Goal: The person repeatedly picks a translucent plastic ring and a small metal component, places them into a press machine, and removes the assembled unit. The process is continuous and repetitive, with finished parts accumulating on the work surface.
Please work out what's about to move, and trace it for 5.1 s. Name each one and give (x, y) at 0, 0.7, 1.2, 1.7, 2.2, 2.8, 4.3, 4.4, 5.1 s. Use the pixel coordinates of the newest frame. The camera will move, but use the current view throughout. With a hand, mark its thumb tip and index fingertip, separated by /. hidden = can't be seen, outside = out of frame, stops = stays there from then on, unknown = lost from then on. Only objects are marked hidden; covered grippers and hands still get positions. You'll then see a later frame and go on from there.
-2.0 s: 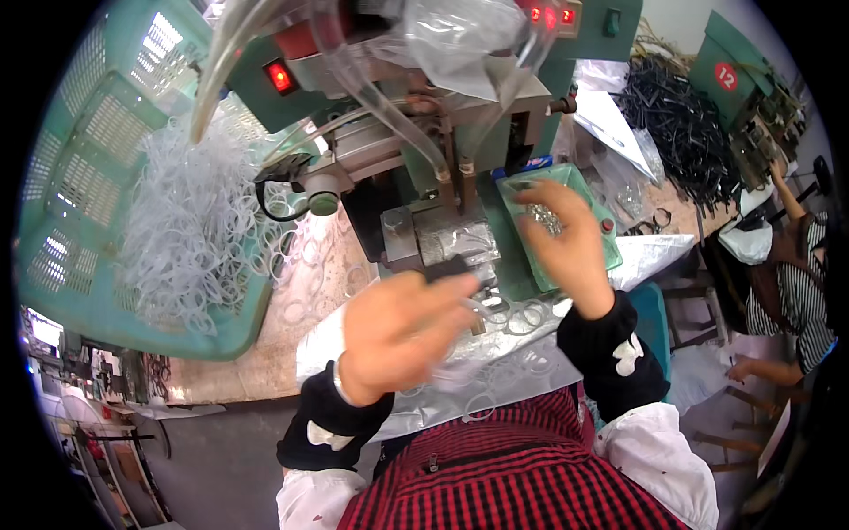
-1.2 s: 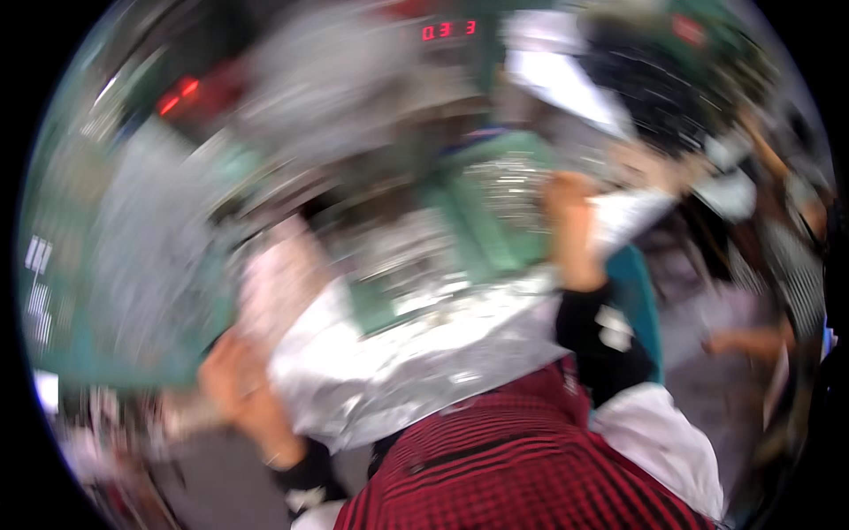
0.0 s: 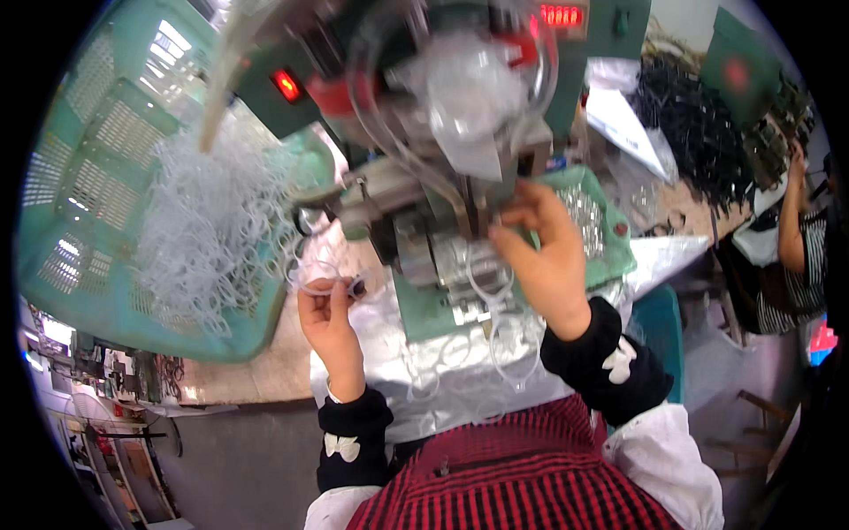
translucent plastic eyeglass frame: (326, 282) (497, 306) (504, 310) (504, 310) (504, 310) (504, 310) hidden hidden hidden
translucent plastic eyeglass frame: hidden hidden hidden hidden hidden (314, 277) hidden hidden (505, 311)
left hand: (338, 280)/(334, 279) (484, 330)/(488, 331) (461, 363)/(471, 354) (350, 282)/(341, 287) (327, 263)/(321, 271) (305, 280)/(294, 275) unknown
right hand: (495, 231)/(507, 183) (576, 229)/(575, 213) (577, 212)/(575, 203) (579, 200)/(577, 188) (606, 275)/(607, 261) (486, 235)/(497, 189) (545, 230)/(546, 222) (535, 214)/(535, 203) (496, 231)/(507, 192)

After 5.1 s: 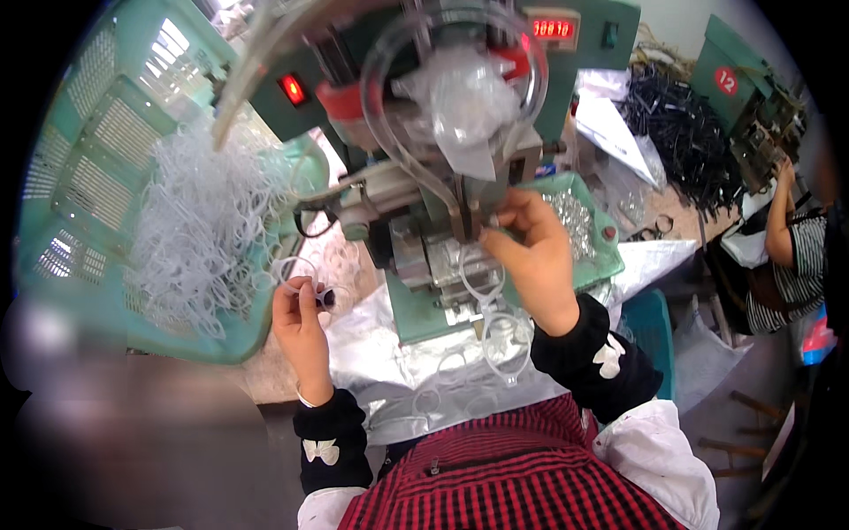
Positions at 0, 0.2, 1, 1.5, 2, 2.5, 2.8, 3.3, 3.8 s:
translucent plastic eyeglass frame: (309, 282) (306, 273) (498, 305) (493, 306) (493, 306) (493, 306) hidden hidden hidden
translucent plastic eyeglass frame: hidden hidden hidden hidden hidden (323, 277) (316, 244) (484, 299) (482, 316)
left hand: (308, 285)/(309, 283) (297, 276)/(293, 264) (490, 335)/(499, 324) (253, 268)/(254, 263) (323, 273)/(324, 263) (322, 282)/(325, 280) (296, 252)/(284, 241) (489, 326)/(492, 326) (340, 375)/(339, 365)
right hand: (485, 235)/(495, 198) (476, 236)/(484, 194) (573, 251)/(579, 239) (561, 217)/(557, 210) (614, 281)/(616, 270) (480, 236)/(491, 197) (473, 236)/(480, 191) (595, 253)/(602, 228) (571, 234)/(573, 227)

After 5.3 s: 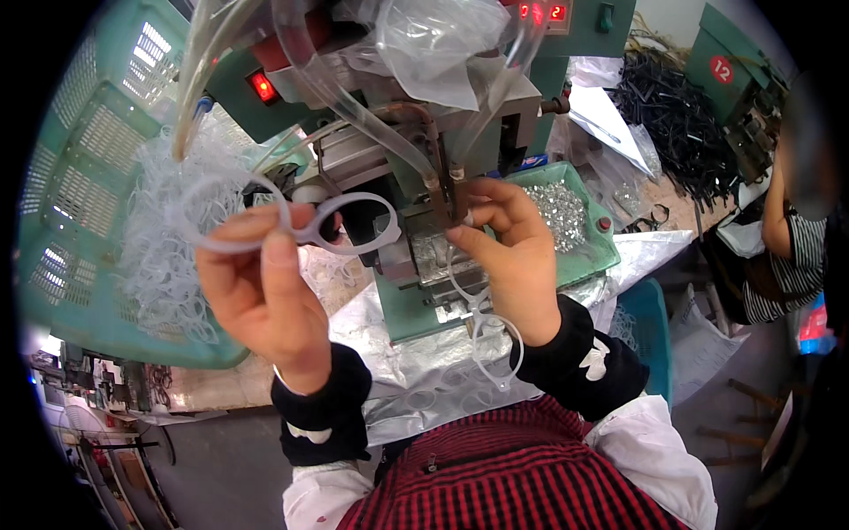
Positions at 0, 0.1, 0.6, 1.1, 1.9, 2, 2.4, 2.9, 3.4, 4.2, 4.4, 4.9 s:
translucent plastic eyeglass frame: (295, 223) (299, 236) (318, 249) (288, 341) (479, 297) (483, 296) (489, 306) (489, 306) (489, 306) hidden hidden hidden
translucent plastic eyeglass frame: hidden hidden hidden hidden hidden hidden hidden hidden hidden (473, 341) (493, 303) (514, 290)
left hand: (270, 252)/(258, 227) (281, 253)/(267, 225) (316, 270)/(301, 249) (274, 361)/(254, 336) (477, 328)/(489, 328) (477, 330)/(485, 328) (318, 286)/(301, 289) (181, 235)/(173, 238) (204, 236)/(200, 240) (436, 310)/(493, 332) (472, 275)/(521, 302) (298, 324)/(280, 313)
right hand: (455, 238)/(467, 190) (451, 241)/(465, 190) (453, 242)/(469, 193) (465, 244)/(470, 219) (587, 234)/(592, 213) (569, 257)/(575, 239) (562, 217)/(563, 211) (558, 214)/(554, 205) (544, 248)/(544, 235) (492, 243)/(494, 188) (582, 211)/(589, 184) (566, 223)/(569, 215)

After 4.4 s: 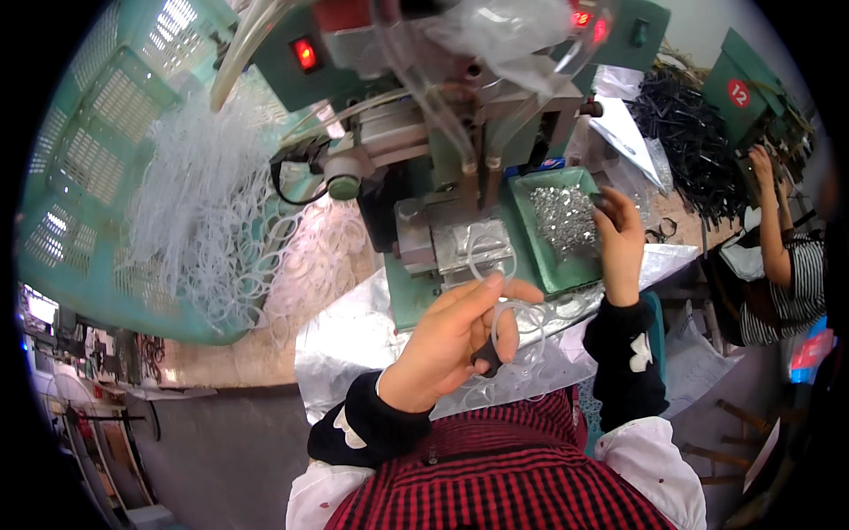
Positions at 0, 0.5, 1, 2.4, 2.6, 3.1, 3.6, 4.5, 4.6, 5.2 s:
translucent plastic eyeglass frame: (504, 297) (525, 287) (525, 287) hidden hidden hidden hidden hidden hidden hidden
translucent plastic eyeglass frame: hidden hidden hidden (491, 310) (503, 292) (502, 299) (502, 299) (502, 299) (502, 299) hidden
translucent plastic eyeglass frame: hidden hidden hidden hidden hidden hidden hidden (331, 253) (315, 252) (499, 287)
left hand: (491, 266)/(535, 297) (304, 303)/(287, 290) (264, 200)/(256, 186) (464, 314)/(475, 312) (495, 311)/(501, 312) (299, 327)/(295, 313) (286, 233)/(287, 231) (306, 265)/(300, 257) (290, 262)/(281, 251) (485, 324)/(496, 321)
right hand: (596, 216)/(605, 191) (579, 227)/(582, 219) (567, 208)/(566, 196) (537, 228)/(545, 176) (588, 241)/(592, 226) (590, 250)/(591, 247) (557, 224)/(556, 212) (492, 228)/(502, 185) (489, 229)/(497, 185) (597, 219)/(599, 197)

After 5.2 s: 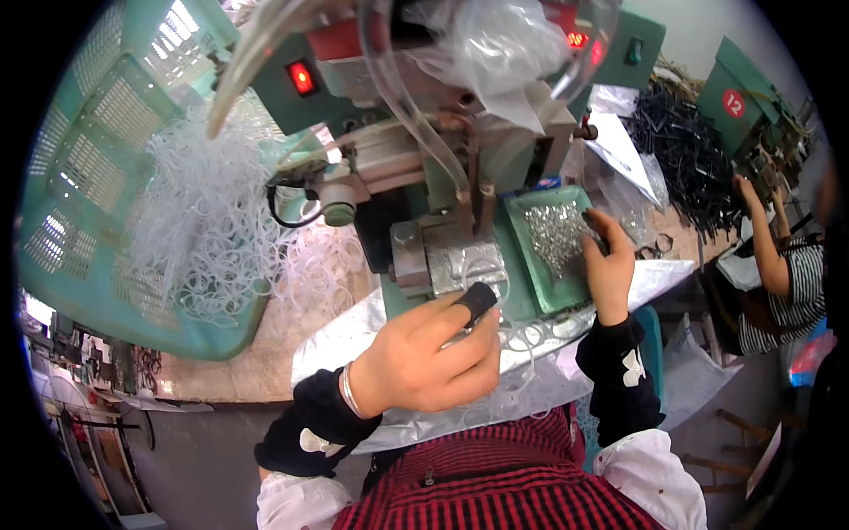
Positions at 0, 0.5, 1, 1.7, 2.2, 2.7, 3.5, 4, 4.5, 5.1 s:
translucent plastic eyeglass frame: hidden hidden hidden (291, 245) (312, 215) (493, 312) (492, 322) (492, 322) (492, 322) hidden
translucent plastic eyeglass frame: hidden hidden hidden hidden hidden hidden hidden hidden (309, 285) (492, 324)
left hand: (477, 348)/(488, 345) (432, 397)/(435, 383) (275, 261)/(273, 252) (306, 257)/(300, 240) (295, 227)/(285, 188) (483, 335)/(502, 331) (292, 287)/(296, 281) (271, 240)/(267, 244) (304, 286)/(301, 282) (476, 339)/(485, 332)
right hand: (590, 238)/(593, 216) (580, 269)/(584, 266) (546, 247)/(546, 237) (488, 239)/(496, 202) (474, 250)/(484, 205) (576, 276)/(582, 257) (551, 231)/(550, 220) (596, 298)/(599, 283) (488, 253)/(505, 210) (569, 229)/(576, 198)

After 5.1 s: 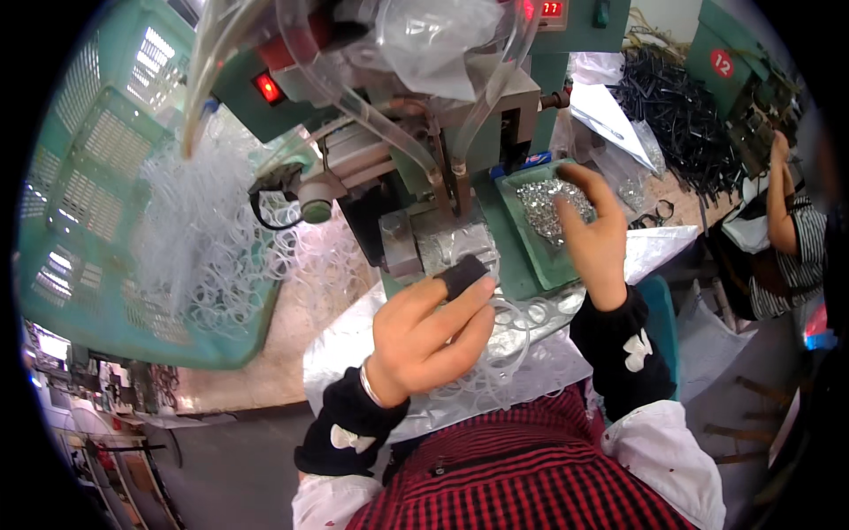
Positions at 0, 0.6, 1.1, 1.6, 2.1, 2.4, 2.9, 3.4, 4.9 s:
translucent plastic eyeglass frame: hidden hidden hidden hidden (290, 277) (383, 298) (494, 295) (524, 289) hidden
left hand: (475, 319)/(482, 311) (443, 373)/(445, 360) (278, 270)/(271, 265) (262, 250)/(263, 251) (282, 281)/(270, 266) (396, 295)/(393, 289) (485, 324)/(493, 314) (268, 287)/(262, 282) (350, 276)/(332, 267)
right hand: (564, 201)/(567, 169) (580, 243)/(583, 235) (551, 225)/(551, 216) (566, 252)/(561, 239) (474, 229)/(482, 182) (476, 253)/(482, 189) (568, 244)/(572, 235) (567, 212)/(566, 202) (476, 254)/(482, 195)

